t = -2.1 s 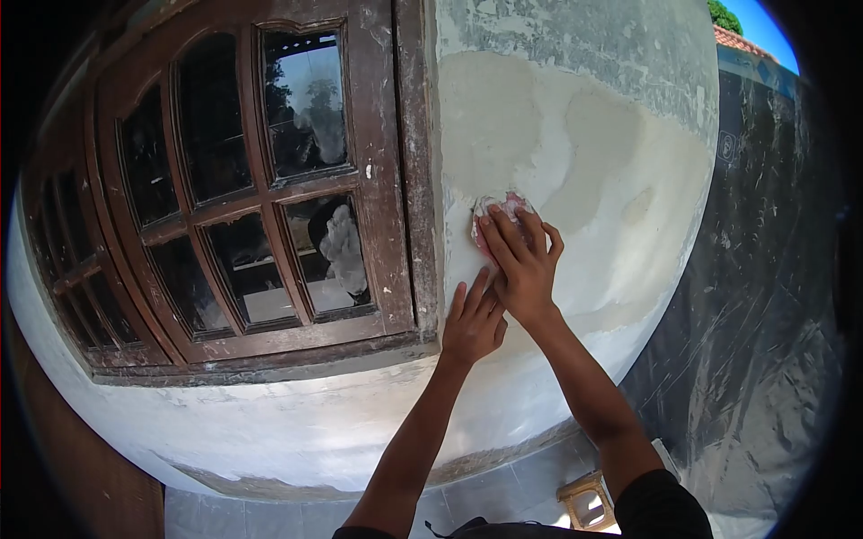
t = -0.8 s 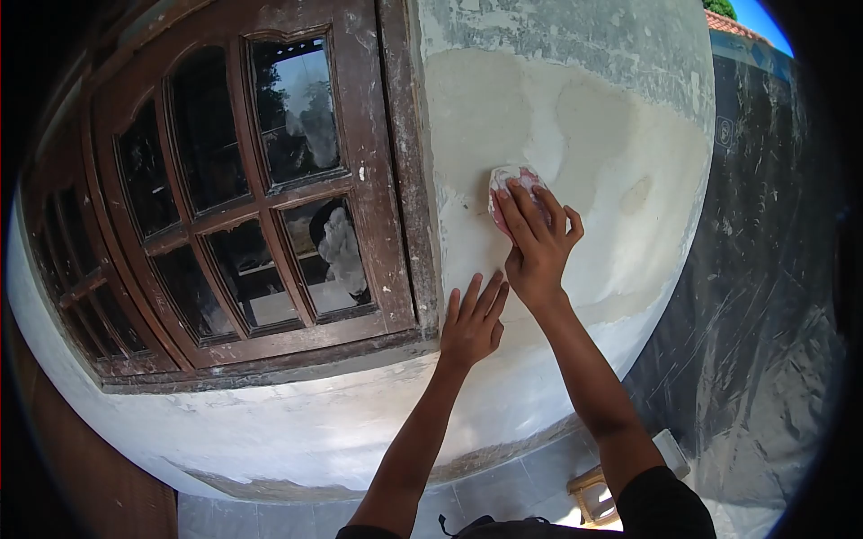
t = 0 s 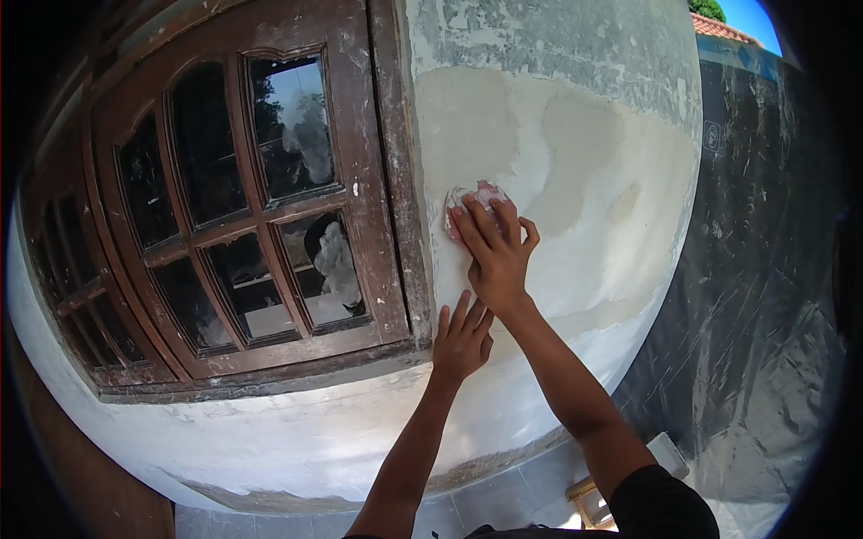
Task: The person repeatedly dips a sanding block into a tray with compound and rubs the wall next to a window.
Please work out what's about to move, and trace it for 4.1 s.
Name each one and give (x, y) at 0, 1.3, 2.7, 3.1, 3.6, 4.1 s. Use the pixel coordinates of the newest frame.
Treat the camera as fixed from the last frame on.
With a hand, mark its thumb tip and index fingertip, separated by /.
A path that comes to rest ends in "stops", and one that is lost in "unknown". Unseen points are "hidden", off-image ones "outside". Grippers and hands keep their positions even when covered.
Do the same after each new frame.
red sanding block smeared with white compound: (476, 216) (505, 254) (511, 257) (483, 169) (510, 174) (526, 215)
right hand: (486, 243)/(459, 212) (503, 283)/(486, 253) (510, 283)/(493, 254) (491, 198)/(467, 164) (518, 210)/(496, 174) (526, 244)/(514, 215)

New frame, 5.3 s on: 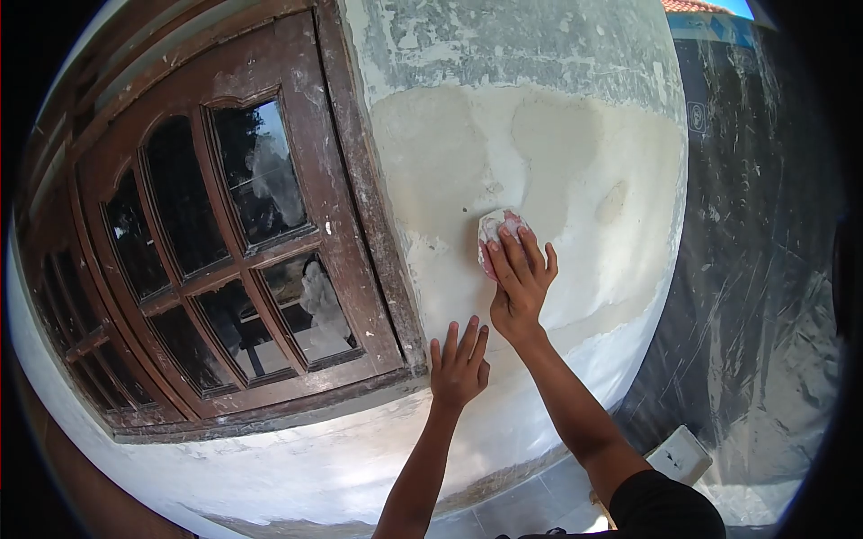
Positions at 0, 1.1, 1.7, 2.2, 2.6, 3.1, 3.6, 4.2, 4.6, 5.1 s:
red sanding block smeared with white compound: (503, 241) (500, 210) (609, 413) (667, 462) (684, 458) (685, 460) (672, 473) (665, 448) (623, 385) (546, 305)
left hand: (476, 355)/(482, 327) (476, 357)/(482, 328) (588, 449)/(577, 423) (656, 476)/(648, 455) (648, 491)/(641, 475) (646, 491)/(642, 473) (650, 489)/(644, 469) (629, 470)/(617, 450) (578, 428)/(564, 402) (505, 357)/(505, 326)
right hand: (505, 273)/(485, 242) (506, 246)/(482, 213) (614, 414)/(610, 407) (671, 460)/(668, 460) (686, 457)/(685, 456) (686, 460)/(684, 459) (671, 476)/(669, 473) (671, 442)/(664, 439) (628, 389)/(618, 376) (553, 309)/(539, 290)

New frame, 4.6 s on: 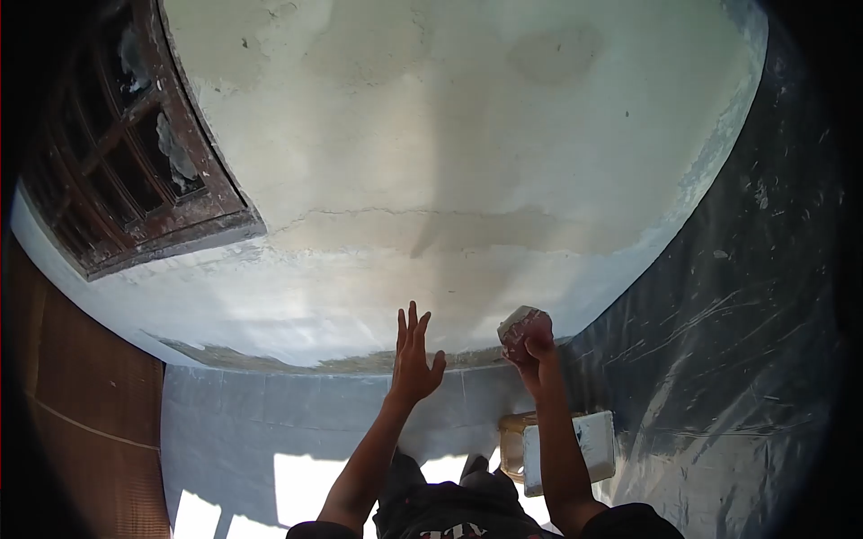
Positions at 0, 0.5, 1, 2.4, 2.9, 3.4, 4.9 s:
red sanding block smeared with white compound: (525, 333) (287, 169) (210, 88) (223, 74) (212, 73) (203, 66) (214, 86)
left hand: (438, 354)/(428, 313) (324, 226)/(323, 186) (316, 202)/(322, 171) stops
right hand: (526, 342)/(527, 318) (309, 176)/(269, 145) (226, 101)/(190, 108) (233, 91)/(208, 92) (222, 94)/(202, 91) (211, 85)/(195, 83) (227, 102)/(195, 101)

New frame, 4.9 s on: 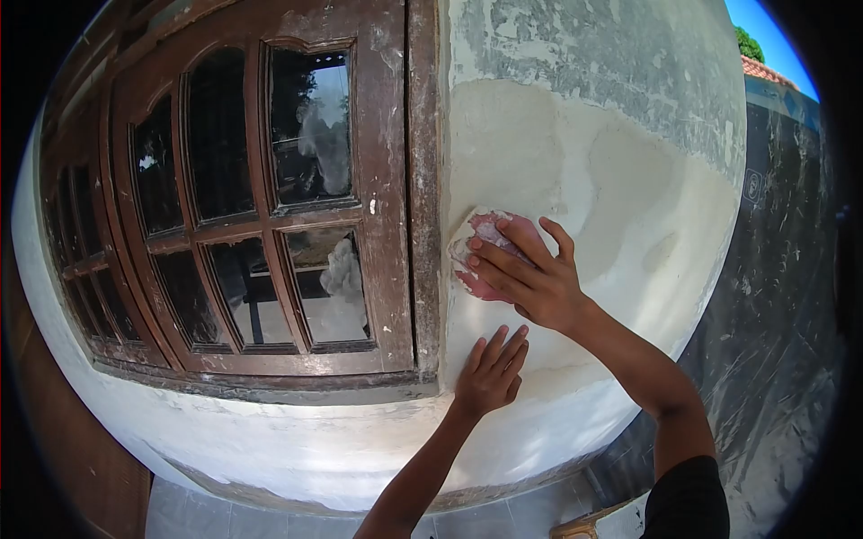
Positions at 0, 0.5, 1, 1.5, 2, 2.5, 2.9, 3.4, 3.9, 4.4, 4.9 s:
red sanding block smeared with white compound: (494, 253) (507, 254) (522, 297) (516, 337) (518, 318) (499, 266) (521, 300) (506, 317) (484, 331) (477, 325) (494, 283)
left hand: (514, 369)/(522, 343) (507, 376)/(520, 349) (493, 388)/(507, 363) (496, 390)/(505, 368) (496, 390)/(506, 367) (494, 392)/(506, 368) (496, 393)/(505, 369) (497, 390)/(504, 367) (507, 389)/(502, 359) (502, 394)/(504, 369) (492, 394)/(503, 374)
right hand: (499, 274)/(474, 261) (515, 280)/(485, 251) (522, 327)/(504, 292) (509, 360)/(501, 328) (518, 347)/(507, 311) (509, 300)/(486, 254) (512, 335)/(501, 293) (505, 345)/(486, 313) (480, 356)/(464, 324) (477, 342)/(461, 311) (496, 313)/(478, 276)

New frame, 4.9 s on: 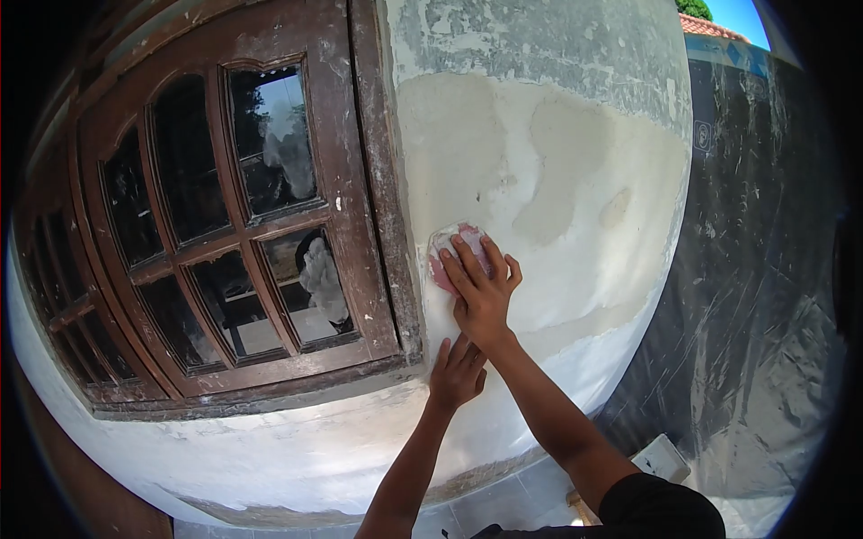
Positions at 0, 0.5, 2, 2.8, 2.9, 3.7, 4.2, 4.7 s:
red sanding block smeared with white compound: (460, 257) (464, 208) (656, 470) (641, 461) (641, 467) (639, 475) (642, 487) (630, 423)
left hand: (478, 365)/(485, 344) (478, 365)/(486, 342) (634, 490)/(626, 470) stops
right hand: (466, 285)/(444, 253) (474, 241)/(449, 204) (656, 473)/(654, 470) (643, 466)/(643, 457) (644, 471)/(643, 462) (640, 478)/(637, 471) (645, 490)/(640, 484) (633, 423)/(627, 417)

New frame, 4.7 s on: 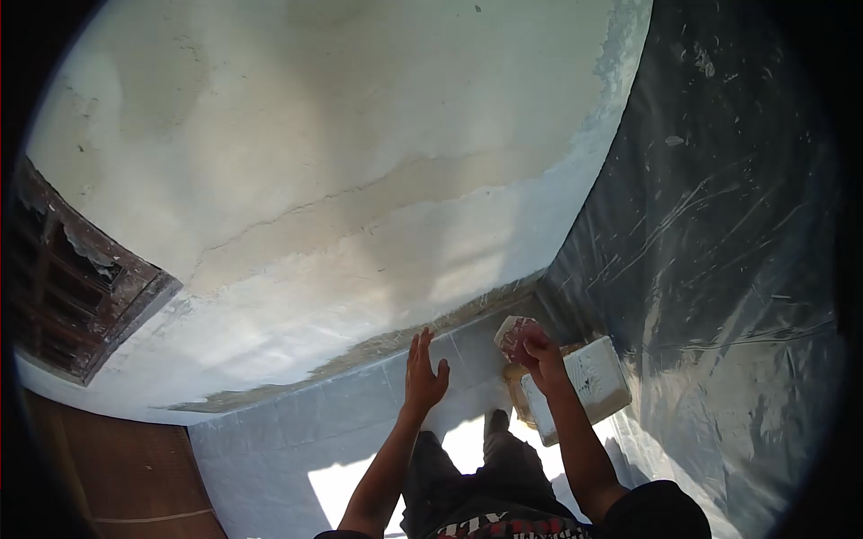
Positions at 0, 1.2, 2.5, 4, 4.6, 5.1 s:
red sanding block smeared with white compound: (519, 340) (81, 158) (131, 193) (125, 174) (79, 151) (69, 130)
left hand: (440, 362)/(426, 329) (177, 246)/(168, 221) (183, 243)/(177, 223) (193, 252)/(185, 232) stops
right hand: (523, 342)/(518, 327) (102, 167)/(65, 169) (150, 209)/(110, 196) (147, 191)/(107, 180) (102, 161)/(63, 161) (94, 141)/(52, 137)

